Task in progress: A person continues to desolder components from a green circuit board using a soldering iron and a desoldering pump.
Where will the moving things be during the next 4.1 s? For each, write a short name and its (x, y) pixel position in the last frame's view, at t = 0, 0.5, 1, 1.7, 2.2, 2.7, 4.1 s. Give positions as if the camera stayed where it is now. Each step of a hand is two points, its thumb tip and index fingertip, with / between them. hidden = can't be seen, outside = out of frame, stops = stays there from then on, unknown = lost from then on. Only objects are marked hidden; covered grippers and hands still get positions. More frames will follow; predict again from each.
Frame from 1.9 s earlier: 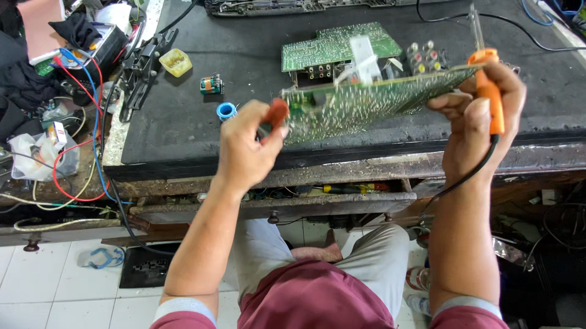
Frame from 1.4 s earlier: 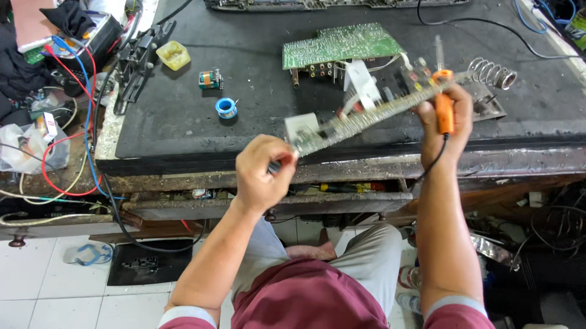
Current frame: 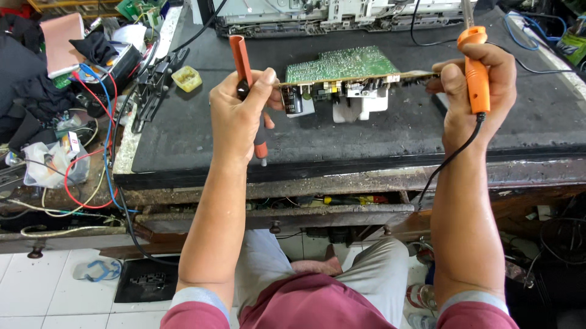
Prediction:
large green circuit board: (353, 88) (344, 83) (343, 103) stops
orange soldering iron: (475, 64) (445, 87) (419, 119) (379, 193) (383, 193) (368, 193) (367, 185)
red and black desoldering pump: (249, 99) (251, 112) (278, 142) (258, 143) (268, 133) stops
left hand: (271, 74)/(274, 83) (277, 113)/(277, 108) (284, 147)/(281, 136) (265, 139)/(263, 138) (284, 134)/(280, 126) (285, 142)/(281, 132) (285, 146)/(282, 129)
right hand: (450, 67)/(468, 51) (425, 93)/(440, 88) (403, 123)/(403, 115) (374, 199)/(376, 183) (371, 198)/(377, 195) (363, 194)/(370, 186) (365, 186)/(373, 178)

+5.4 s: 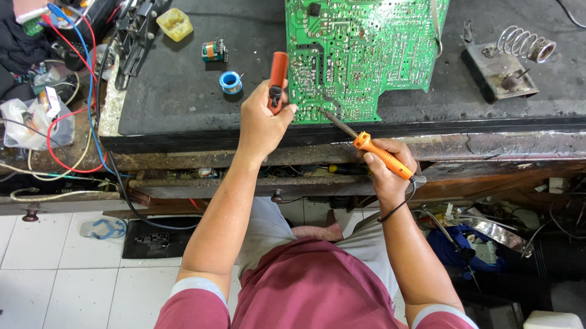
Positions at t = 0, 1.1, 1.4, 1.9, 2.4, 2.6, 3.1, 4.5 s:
orange soldering iron: (376, 151) (372, 154) (373, 153) (389, 156) (379, 156) (378, 154) (379, 154) (370, 158)
red and black desoldering pump: (275, 95) (282, 92) (294, 101) (293, 154) (280, 123) (279, 122) (275, 120) (274, 110)
left hand: (291, 106)/(285, 87) (305, 93)/(308, 86) (317, 103)/(324, 97) (292, 158)/(316, 169) (299, 123)/(286, 115) (294, 122)/(280, 102) (289, 122)/(282, 103) (298, 108)/(296, 99)
right hand: (367, 153)/(378, 142) (365, 156)/(378, 146) (368, 156)/(379, 146) (384, 156)/(391, 148) (376, 156)/(382, 148) (374, 155)/(380, 148) (373, 157)/(383, 146) (367, 160)/(377, 151)

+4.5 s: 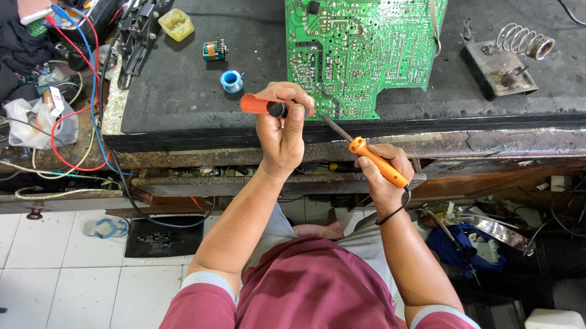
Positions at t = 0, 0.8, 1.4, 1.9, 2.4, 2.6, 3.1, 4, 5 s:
orange soldering iron: (371, 156) (390, 157) (385, 151) (382, 149) (383, 146) (382, 148) (378, 154) (372, 157) (384, 154)
red and black desoldering pump: (275, 108) (291, 154) (280, 123) (282, 121) (283, 121) (283, 122) (267, 119) (286, 97) (275, 133)
left hand: (298, 106)/(297, 97) (319, 155)/(323, 147) (290, 127)/(294, 126) (299, 120)/(282, 95) (298, 122)/(282, 95) (299, 123)/(283, 97) (288, 119)/(292, 112) (306, 101)/(310, 91) (279, 122)/(288, 125)
right hand: (368, 158)/(378, 149) (385, 156)/(393, 149) (380, 151)/(388, 142) (377, 150)/(386, 141) (377, 149)/(386, 139) (372, 151)/(383, 140) (367, 156)/(380, 144) (362, 158)/(375, 148) (380, 155)/(388, 146)

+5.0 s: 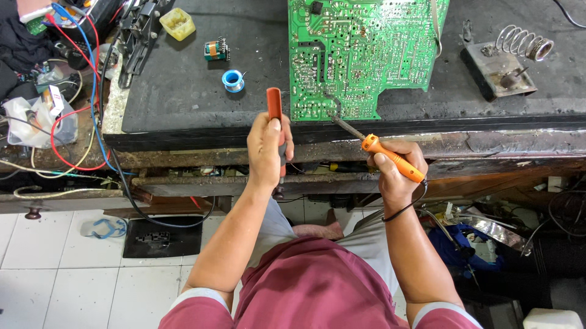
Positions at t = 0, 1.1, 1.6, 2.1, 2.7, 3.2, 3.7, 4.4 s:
red and black desoldering pump: (277, 133) (280, 123) (281, 123) (283, 116) (295, 100) (334, 131) (291, 151) (285, 133)
left hand: (280, 122)/(290, 125) (296, 129)/(293, 114) (298, 129)/(294, 134) (301, 125)/(301, 112) (313, 105)/(318, 93) (345, 137)/(351, 117) (292, 156)/(308, 170) (294, 134)/(286, 113)

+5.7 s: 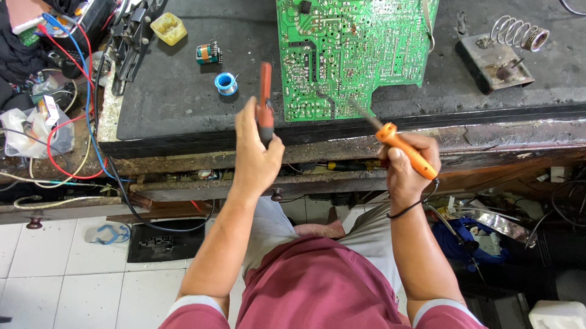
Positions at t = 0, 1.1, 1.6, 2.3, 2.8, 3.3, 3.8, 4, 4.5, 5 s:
orange soldering iron: (400, 146) (384, 108) (385, 108) (391, 111) (391, 113) (399, 114) (393, 118) (386, 122) (401, 133) (428, 147)
red and black desoldering pump: (265, 111) (255, 83) stops
small desoldered transformer: hidden hidden hidden hidden hidden (277, 109) (210, 50) (214, 52) (208, 53) (208, 53)
left hand: (274, 136)/(258, 100) (306, 127)/(287, 99) (309, 99)/(288, 75) (312, 93)/(283, 64) (317, 96)/(282, 63) (277, 112)/(277, 91) (216, 73)/(214, 58) (223, 73)/(209, 48) (323, 131)/(287, 71) (320, 132)/(277, 76)
right hand: (394, 150)/(403, 136) (367, 114)/(374, 104) (356, 117)/(373, 102) (363, 117)/(377, 107) (363, 117)/(379, 108) (369, 118)/(388, 108) (367, 121)/(381, 112) (363, 127)/(376, 118) (377, 149)/(387, 123) (420, 144)/(432, 137)

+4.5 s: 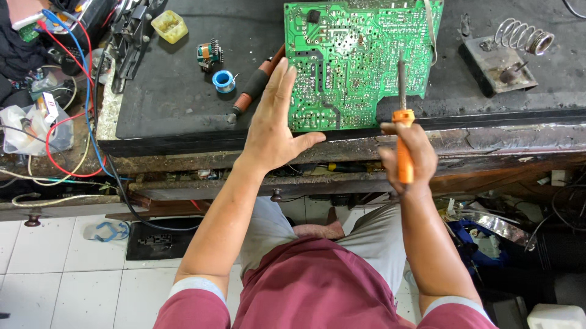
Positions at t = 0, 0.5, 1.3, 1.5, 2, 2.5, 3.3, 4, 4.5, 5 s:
orange soldering iron: (404, 135) (431, 150) (424, 153) (421, 152) (417, 155) (396, 157) (390, 154) (390, 146) stops
left hand: (325, 132)/(290, 71) (321, 132)/(279, 75) stops
right hand: (379, 151)/(390, 125) (423, 146)/(435, 139) (417, 147)/(428, 147) (414, 147)/(424, 146) (407, 150)/(419, 148) (387, 155)/(400, 149) (381, 153)/(394, 146) (380, 147)/(391, 138) stops

